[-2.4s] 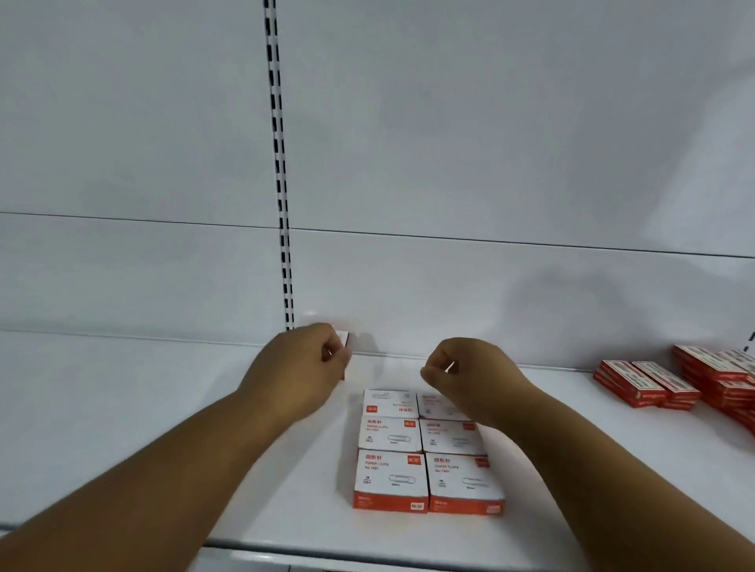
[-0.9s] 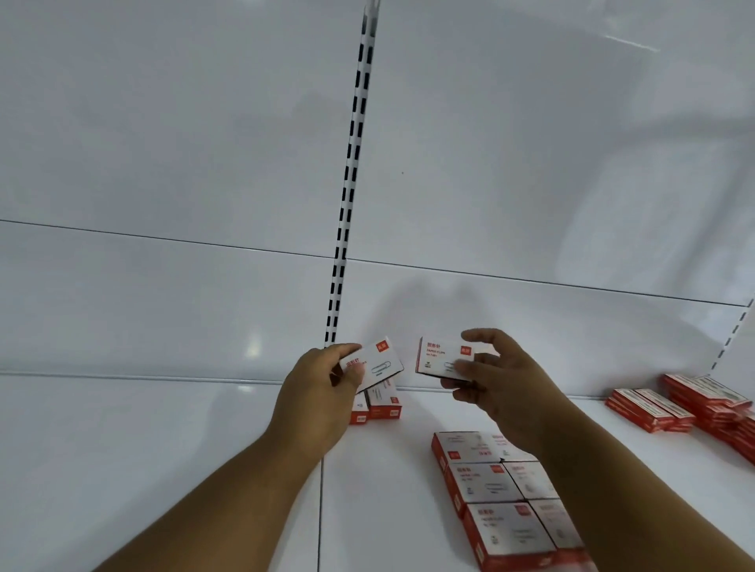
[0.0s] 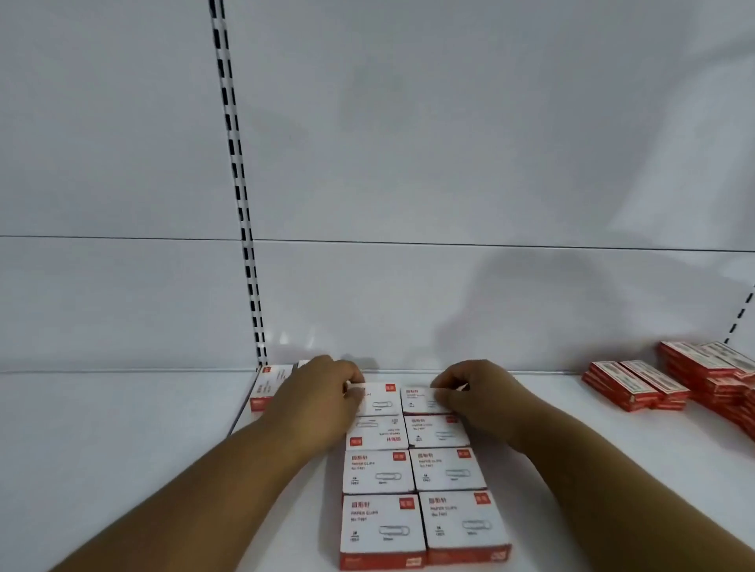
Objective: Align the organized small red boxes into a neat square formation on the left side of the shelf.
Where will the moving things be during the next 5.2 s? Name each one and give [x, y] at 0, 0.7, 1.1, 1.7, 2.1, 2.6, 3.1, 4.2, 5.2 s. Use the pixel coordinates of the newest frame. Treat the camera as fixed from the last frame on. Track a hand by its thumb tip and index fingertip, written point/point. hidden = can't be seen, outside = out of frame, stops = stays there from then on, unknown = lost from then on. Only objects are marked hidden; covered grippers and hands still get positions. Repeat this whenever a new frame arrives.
white and red paper clip box: [270, 386] [270, 386] [271, 381] [277, 356] [304, 359] [361, 342] [358, 355] [380, 378] [373, 383]
white and red paper clip box: [303, 364] [303, 364] [305, 379] [328, 345] [425, 335] [434, 353] [418, 355] [419, 376] [423, 383]
left hand: [364, 380]/[367, 381] [297, 372]/[294, 352] [297, 403]/[289, 369] [308, 390]/[286, 331] [327, 394]/[319, 329] [373, 367]/[370, 298] [351, 359]/[360, 332] [363, 367]/[380, 366] [401, 571]/[383, 443]
right hand: [432, 389]/[431, 393] [382, 372]/[383, 354] [315, 377]/[316, 358] [323, 381]/[334, 327] [403, 359]/[425, 312] [437, 339]/[451, 337] [428, 345]/[434, 336] [434, 365]/[412, 362] [442, 488]/[449, 451]

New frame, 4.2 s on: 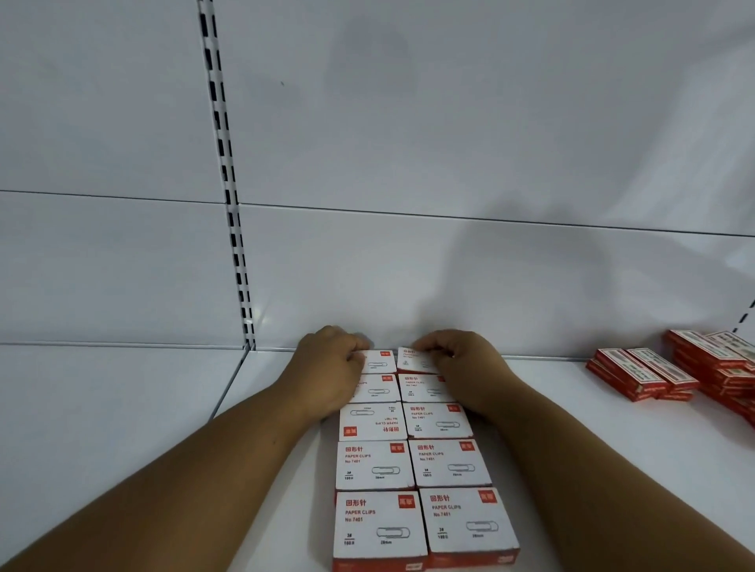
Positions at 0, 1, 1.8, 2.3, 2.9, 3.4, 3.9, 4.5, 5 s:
left hand: [358, 348]/[376, 348] outside/[382, 435] [384, 560]/[383, 501] outside/[380, 461] [400, 568]/[341, 487] [352, 420]/[352, 404] [353, 426]/[360, 427] [407, 544]/[392, 487] [427, 549]/[418, 454]
right hand: [434, 348]/[411, 345] [448, 488]/[453, 445] outside/[470, 513] outside/[479, 492] outside/[465, 469] [448, 438]/[446, 423] [445, 437]/[443, 428] outside/[450, 498] [451, 570]/[451, 502]

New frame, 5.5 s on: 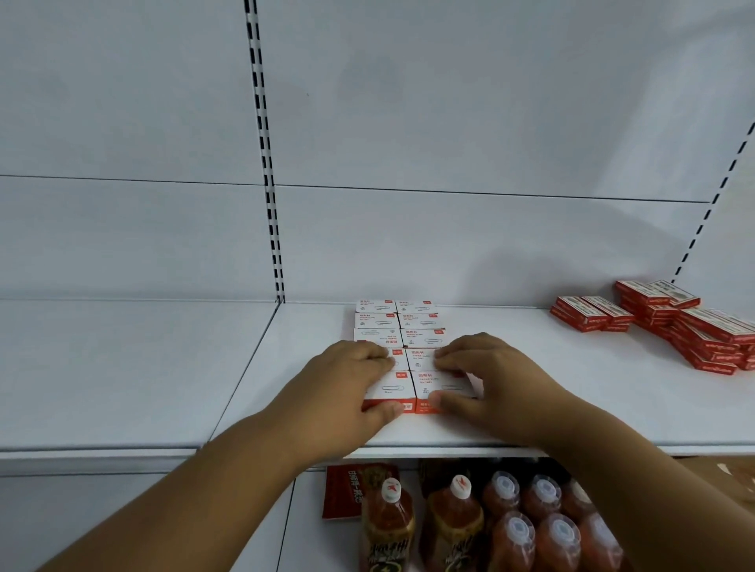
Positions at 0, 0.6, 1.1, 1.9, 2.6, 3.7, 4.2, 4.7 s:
left hand: [405, 401]/[399, 346] [379, 341]/[382, 326] [374, 326]/[376, 316] [367, 309]/[369, 320] [373, 276]/[382, 280] [372, 299]/[384, 295] [372, 298]/[382, 295] [364, 307]/[348, 327]
right hand: [428, 395]/[430, 361] [415, 349]/[413, 336] [421, 326]/[427, 333] [423, 308]/[430, 322] [427, 284]/[420, 297] [409, 304]/[406, 302] [413, 301]/[407, 301] [432, 314]/[451, 336]

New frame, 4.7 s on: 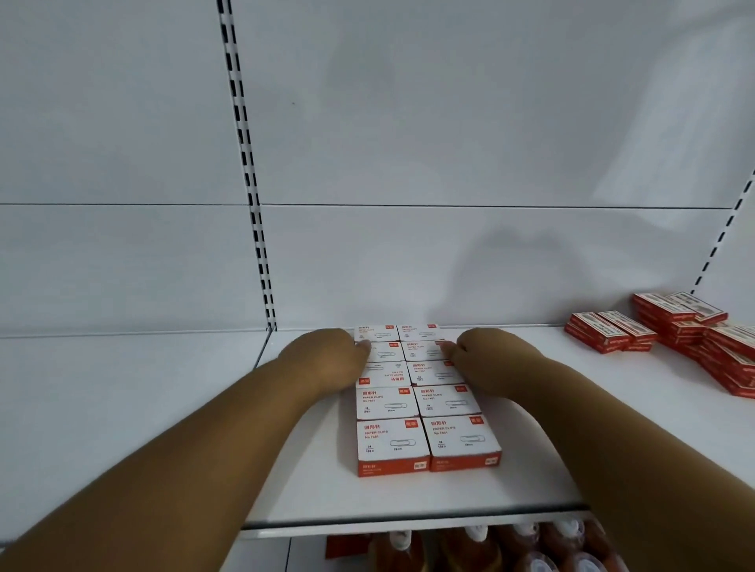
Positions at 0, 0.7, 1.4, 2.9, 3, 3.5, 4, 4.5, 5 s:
left hand: [364, 337]/[347, 357] [376, 353]/[353, 382] [378, 366]/[345, 411] [393, 394]/[395, 369] [391, 388]/[393, 361] [393, 385]/[394, 361] [382, 360]/[385, 354] [365, 342]/[348, 362] [370, 339]/[355, 341]
right hand: [439, 340]/[461, 363] [447, 356]/[480, 387] [455, 357]/[484, 394] [448, 401]/[436, 378] [442, 391]/[433, 364] [435, 388]/[428, 374] [426, 363]/[432, 362] [438, 345]/[452, 349] [440, 344]/[445, 350]

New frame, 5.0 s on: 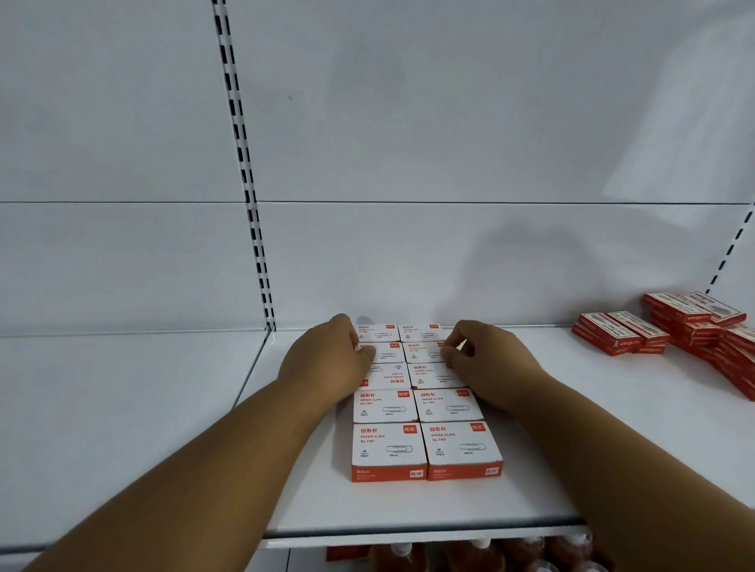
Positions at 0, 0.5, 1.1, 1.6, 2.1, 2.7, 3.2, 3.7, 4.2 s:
left hand: [370, 340]/[354, 341] [358, 321]/[344, 330] [361, 323]/[352, 339] [390, 323]/[396, 316] [389, 325]/[397, 324] [367, 370]/[343, 394] [424, 480]/[422, 410] [422, 472]/[424, 424] [377, 340]/[384, 322]
right hand: [442, 345]/[447, 351] [442, 328]/[447, 332] [428, 325]/[431, 323] [417, 328]/[415, 321] [416, 332]/[413, 328] [440, 368]/[458, 373] [454, 480]/[436, 419] [445, 478]/[437, 428] [429, 341]/[421, 335]

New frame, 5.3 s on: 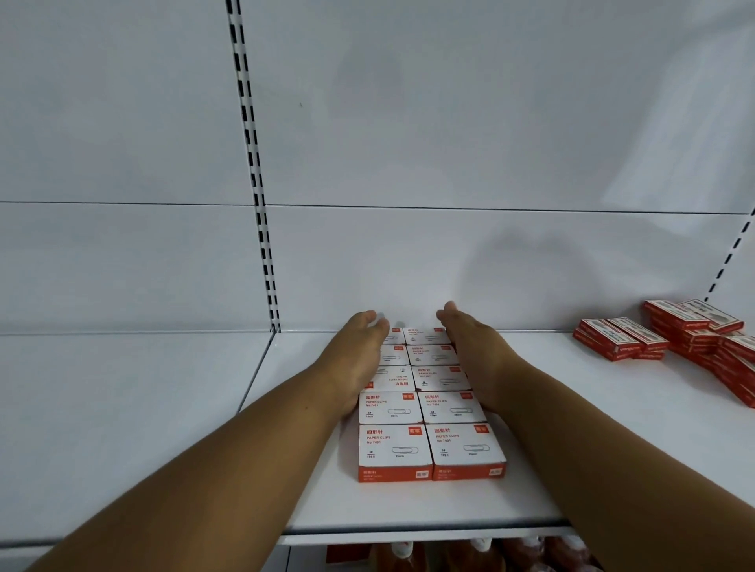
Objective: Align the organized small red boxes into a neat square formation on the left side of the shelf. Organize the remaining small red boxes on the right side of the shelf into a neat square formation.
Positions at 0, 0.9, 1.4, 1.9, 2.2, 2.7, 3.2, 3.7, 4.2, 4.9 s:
small red staple box: [609, 334] [609, 334] [609, 334] [609, 334] [611, 333] [615, 331] [620, 305] [631, 350] [629, 424] [605, 441]
small red staple box: [639, 333] [639, 333] [639, 333] [639, 333] [644, 332] [652, 331] [630, 316] [721, 360] outside [666, 445]
left hand: [384, 316]/[381, 309] [392, 319]/[407, 330] [389, 321]/[405, 330] [446, 312]/[456, 297] [547, 324]/[549, 317] [643, 351]/[610, 312] [646, 331]/[618, 264] [683, 378]/[624, 317] [655, 456]/[648, 380] [635, 435]/[618, 410]
right hand: [449, 303]/[433, 321] [440, 311]/[427, 338] [438, 313]/[428, 341] [498, 306]/[497, 283] [589, 311]/[582, 289] [663, 346]/[645, 323] [639, 343]/[611, 287] [719, 358]/[697, 364] outside [677, 446]/[640, 414]

